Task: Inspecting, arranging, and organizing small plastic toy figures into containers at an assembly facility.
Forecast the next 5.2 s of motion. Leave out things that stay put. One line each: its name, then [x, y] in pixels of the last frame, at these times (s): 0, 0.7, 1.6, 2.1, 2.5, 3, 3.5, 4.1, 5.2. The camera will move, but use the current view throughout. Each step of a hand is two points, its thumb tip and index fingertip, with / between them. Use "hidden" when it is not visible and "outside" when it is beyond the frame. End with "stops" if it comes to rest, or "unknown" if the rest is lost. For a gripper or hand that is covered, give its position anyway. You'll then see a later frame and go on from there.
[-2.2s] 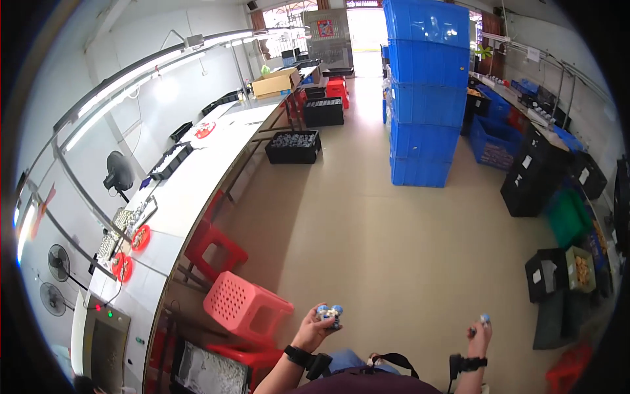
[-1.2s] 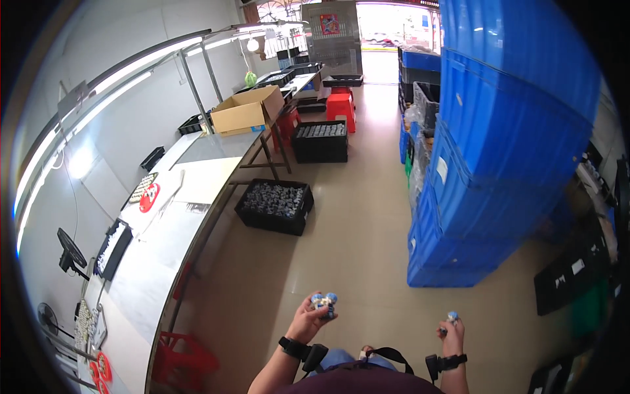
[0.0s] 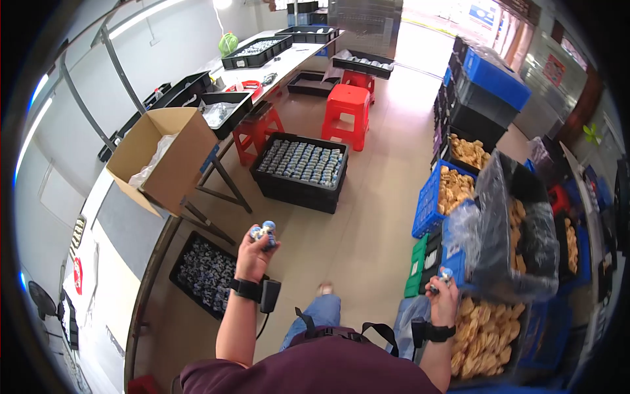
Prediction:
bunch of blue-haired toy figures: [263, 234] [321, 99] [293, 78] [282, 78] [269, 89] [268, 83] [270, 73] stops
blue-haired toy figure: [442, 279] [452, 147] [370, 63] [325, 55] [295, 53] [266, 51] [275, 68] [293, 55] [328, 51]
left hand: [265, 236]/[261, 225] [322, 98]/[319, 97] [294, 77]/[290, 79] [285, 76]/[275, 81] [273, 88]/[262, 92] [271, 85]/[262, 85] [277, 76]/[268, 75] [299, 62]/[295, 61] [296, 65]/[293, 62]
right hand: [436, 280]/[441, 269] [451, 147]/[452, 147] [370, 63]/[369, 63] [325, 56]/[323, 56] [296, 53]/[293, 55] [270, 49]/[262, 55] [279, 65]/[271, 73] [295, 54]/[291, 56] [327, 52]/[328, 52]

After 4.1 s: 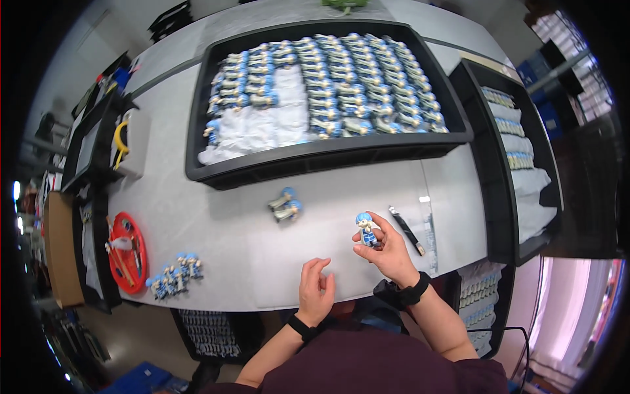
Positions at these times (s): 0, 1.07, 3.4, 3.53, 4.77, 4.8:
blue-haired toy figure: [366, 230] [460, 288] hidden hidden hidden hidden
left hand: [331, 276]/[328, 260] [324, 264]/[326, 254] [311, 191]/[308, 179] [323, 183]/[321, 171] [303, 190]/[300, 176] [303, 197]/[301, 181]
right hand: [356, 249]/[367, 215] [453, 292]/[460, 286] [382, 278]/[377, 272] [376, 275]/[372, 266] [350, 268]/[345, 257] [350, 268]/[346, 257]

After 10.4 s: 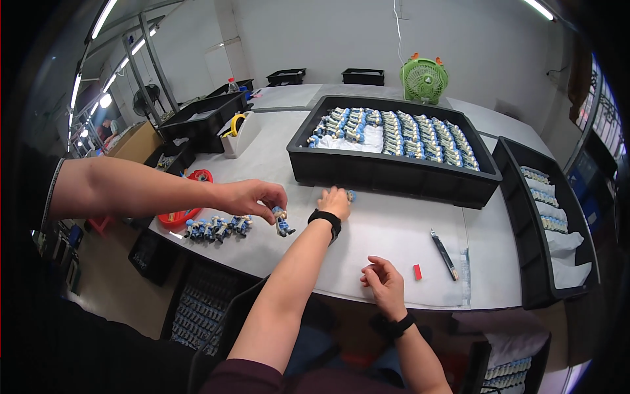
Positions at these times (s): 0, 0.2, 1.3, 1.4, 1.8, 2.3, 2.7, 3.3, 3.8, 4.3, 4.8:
blue-haired toy figure: [282, 222] [282, 222] [282, 222] [282, 222] [282, 222] [282, 222] [282, 222] [282, 222] [294, 249] [251, 222] hidden
blue-haired toy figure: [349, 196] [343, 199] [352, 235] [353, 235] [362, 243] [371, 251] [369, 251] [367, 249] [315, 256] [262, 228] [263, 230]
left hand: [346, 205]/[343, 197] [344, 205]/[341, 200] [354, 245]/[348, 234] [354, 245]/[349, 234] [363, 254]/[359, 243] [369, 265]/[368, 251] [368, 264]/[367, 251] [369, 261]/[369, 252] [316, 263]/[310, 255] [262, 234]/[257, 230] [312, 152]/[309, 141]

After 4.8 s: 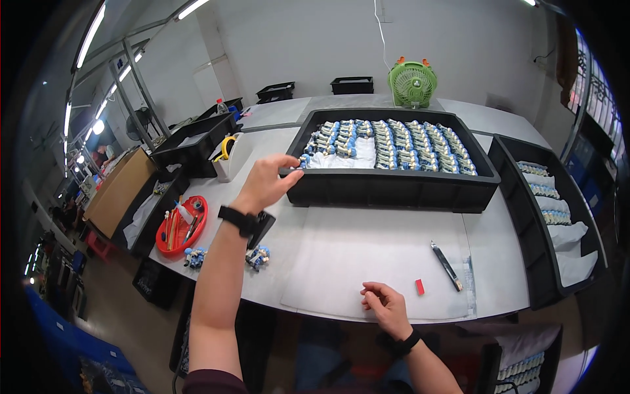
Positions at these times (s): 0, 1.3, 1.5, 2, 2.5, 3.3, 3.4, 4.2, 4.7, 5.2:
blue-haired toy figure: hidden hidden hidden [365, 281] [368, 277] [372, 278] [369, 278] [263, 266] stops
blue-haired toy figure: hidden [348, 135] [367, 197] [358, 235] [348, 270] [348, 270] [348, 270] [348, 270] [364, 281] [368, 282]
blue-haired toy figure: hidden [346, 116] [367, 165] [367, 256] stops
left hand: [301, 177]/[297, 166] [336, 140]/[350, 125] [356, 191]/[369, 177] [349, 281]/[368, 271] [365, 287]/[371, 280] [364, 291]/[367, 281] [363, 292]/[366, 281] [312, 274]/[314, 261] [361, 277]/[363, 263] [365, 287]/[364, 267]
right hand: [368, 294]/[364, 287] [365, 308]/[362, 302] [373, 300]/[372, 288] [374, 288]/[378, 270] [369, 297]/[370, 281] [373, 293]/[368, 284] stops

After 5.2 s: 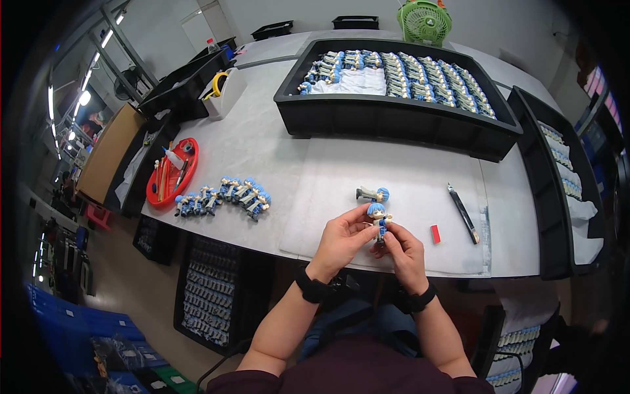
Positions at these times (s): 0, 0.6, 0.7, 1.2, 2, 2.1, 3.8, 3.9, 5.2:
blue-haired toy figure: [379, 223] [378, 228] [375, 228] [379, 230] [535, 362] [533, 363] [507, 344] [508, 343] [537, 332]
left hand: [376, 229]/[375, 206] [368, 218]/[374, 209] [367, 219]/[373, 211] [363, 228]/[371, 208] [396, 238]/[393, 227] [396, 238]/[392, 228] [401, 241]/[399, 235] [401, 242]/[399, 235] [393, 242]/[392, 236]
right hand: [386, 235]/[380, 224] [379, 241]/[382, 225] [377, 244]/[385, 224] [398, 235]/[392, 220] [529, 366]/[532, 366] [525, 367]/[528, 367] [505, 340]/[509, 336] [505, 340]/[509, 336] [534, 334]/[540, 333]

